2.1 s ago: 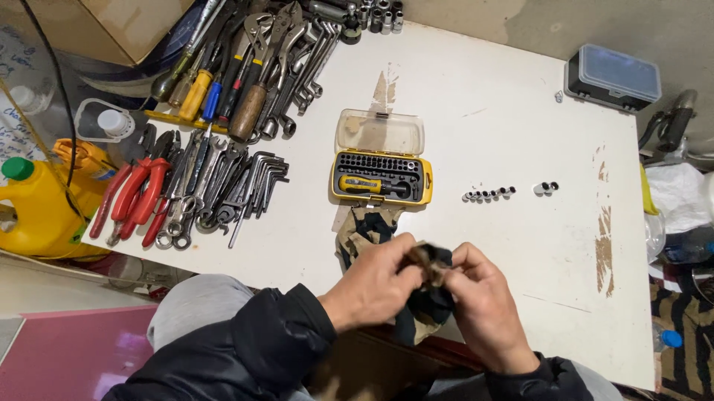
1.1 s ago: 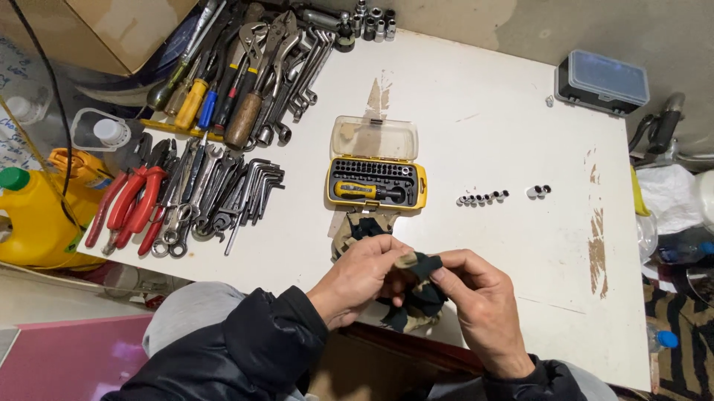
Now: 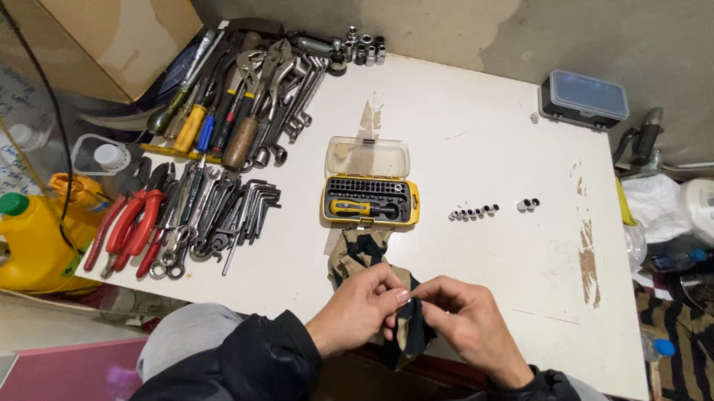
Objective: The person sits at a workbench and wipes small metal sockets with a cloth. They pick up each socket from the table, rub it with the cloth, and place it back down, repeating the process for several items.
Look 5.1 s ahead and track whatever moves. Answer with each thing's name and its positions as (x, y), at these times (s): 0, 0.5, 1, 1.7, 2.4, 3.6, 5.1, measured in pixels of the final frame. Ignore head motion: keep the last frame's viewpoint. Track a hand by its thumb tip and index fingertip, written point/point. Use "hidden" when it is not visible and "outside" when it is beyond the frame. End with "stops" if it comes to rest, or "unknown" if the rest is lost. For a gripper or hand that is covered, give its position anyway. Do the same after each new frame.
black and tan cloth: (406, 301) (396, 284) (407, 283) (409, 312) (412, 314) (405, 310) (415, 312)
small metal socket: (408, 299) (399, 304) (404, 271) (409, 284) (415, 284) (402, 280) (410, 289)
left hand: (407, 291)/(399, 301) (400, 292)/(391, 304) (402, 271)/(400, 274) (406, 279)/(404, 283) (411, 285)/(405, 286) (403, 275)/(395, 291) (407, 281)/(414, 286)
right hand: (416, 304)/(411, 305) (413, 307)/(404, 306) (407, 296)/(411, 275) (420, 292)/(414, 283) (421, 288)/(418, 273) (416, 295)/(409, 282) (422, 293)/(422, 292)

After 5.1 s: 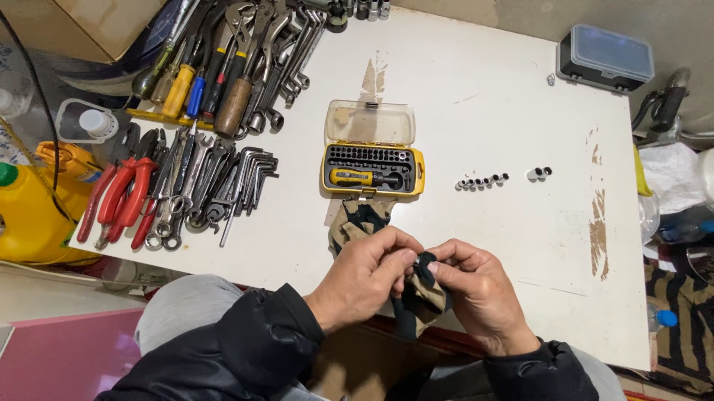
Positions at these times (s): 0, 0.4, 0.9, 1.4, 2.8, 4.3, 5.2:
black and tan cloth: (419, 285) (417, 283) (420, 290) (405, 281) (416, 269) (435, 270) (419, 277)
small metal socket: (415, 262) (417, 252) (419, 263) (406, 271) (409, 248) (419, 252) (409, 244)
left hand: (412, 254)/(419, 258) (413, 248)/(419, 250) (416, 263)/(411, 266) (410, 260)/(395, 266) (408, 244)/(405, 252) (415, 244)/(423, 253) (416, 259)/(417, 258)
right hand: (427, 266)/(427, 265) (431, 262)/(423, 254) (428, 267)/(426, 265) (420, 276)/(415, 276) (430, 258)/(423, 243) (449, 241)/(450, 235) (419, 265)/(418, 245)

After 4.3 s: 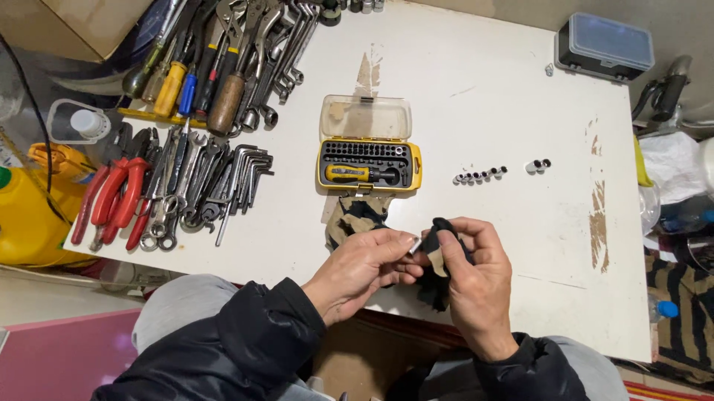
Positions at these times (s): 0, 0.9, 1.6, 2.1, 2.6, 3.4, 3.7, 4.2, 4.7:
black and tan cloth: (431, 263) (415, 271) (429, 262) (428, 271) (423, 271) (410, 264) stops
left hand: (411, 238)/(419, 246) (412, 252)/(413, 251) (412, 239)/(423, 237) (416, 248)/(423, 256) (414, 249)/(417, 247) (409, 248)/(419, 247) (411, 250)/(419, 249) (408, 246)/(418, 246) (407, 245)/(414, 249)
right hand: (444, 234)/(446, 227) (414, 258)/(413, 238) (441, 240)/(438, 229) (428, 249)/(427, 236) (424, 249)/(428, 236) (418, 250)/(416, 242) (423, 249)/(423, 248) (421, 248)/(418, 246) (422, 245)/(420, 239)

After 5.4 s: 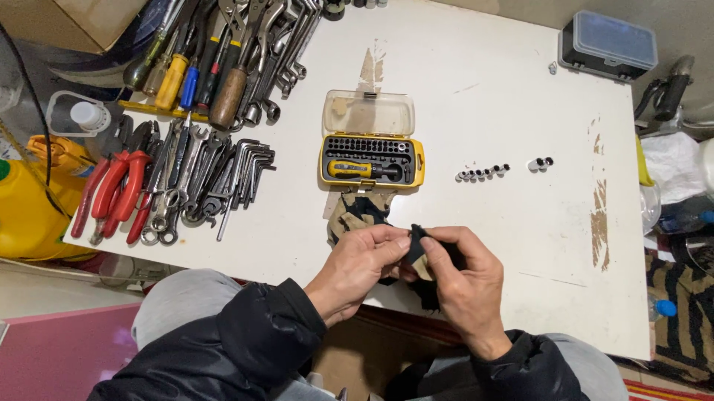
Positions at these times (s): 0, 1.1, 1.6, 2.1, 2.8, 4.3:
right hand: (424, 243)/(424, 240) (411, 255)/(410, 247) (423, 249)/(425, 246) (419, 249)/(419, 240) stops

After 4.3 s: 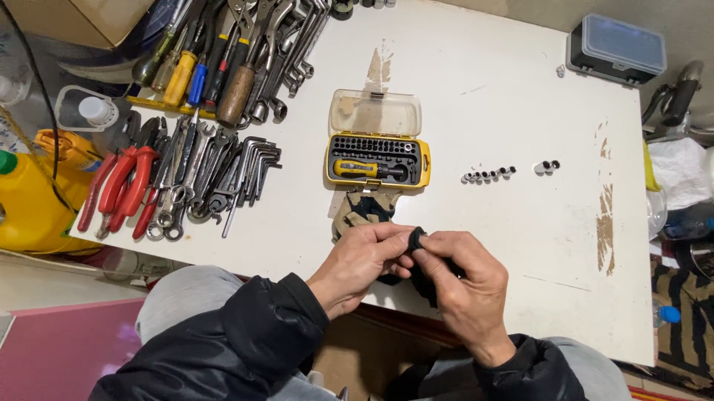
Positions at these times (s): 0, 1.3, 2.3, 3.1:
left hand: (410, 236)/(424, 234) (417, 245)/(429, 236) (405, 232)/(413, 232) (413, 243)/(415, 246)
right hand: (421, 253)/(421, 245) (428, 247)/(430, 236) (419, 252)/(418, 230) (424, 256)/(421, 251)

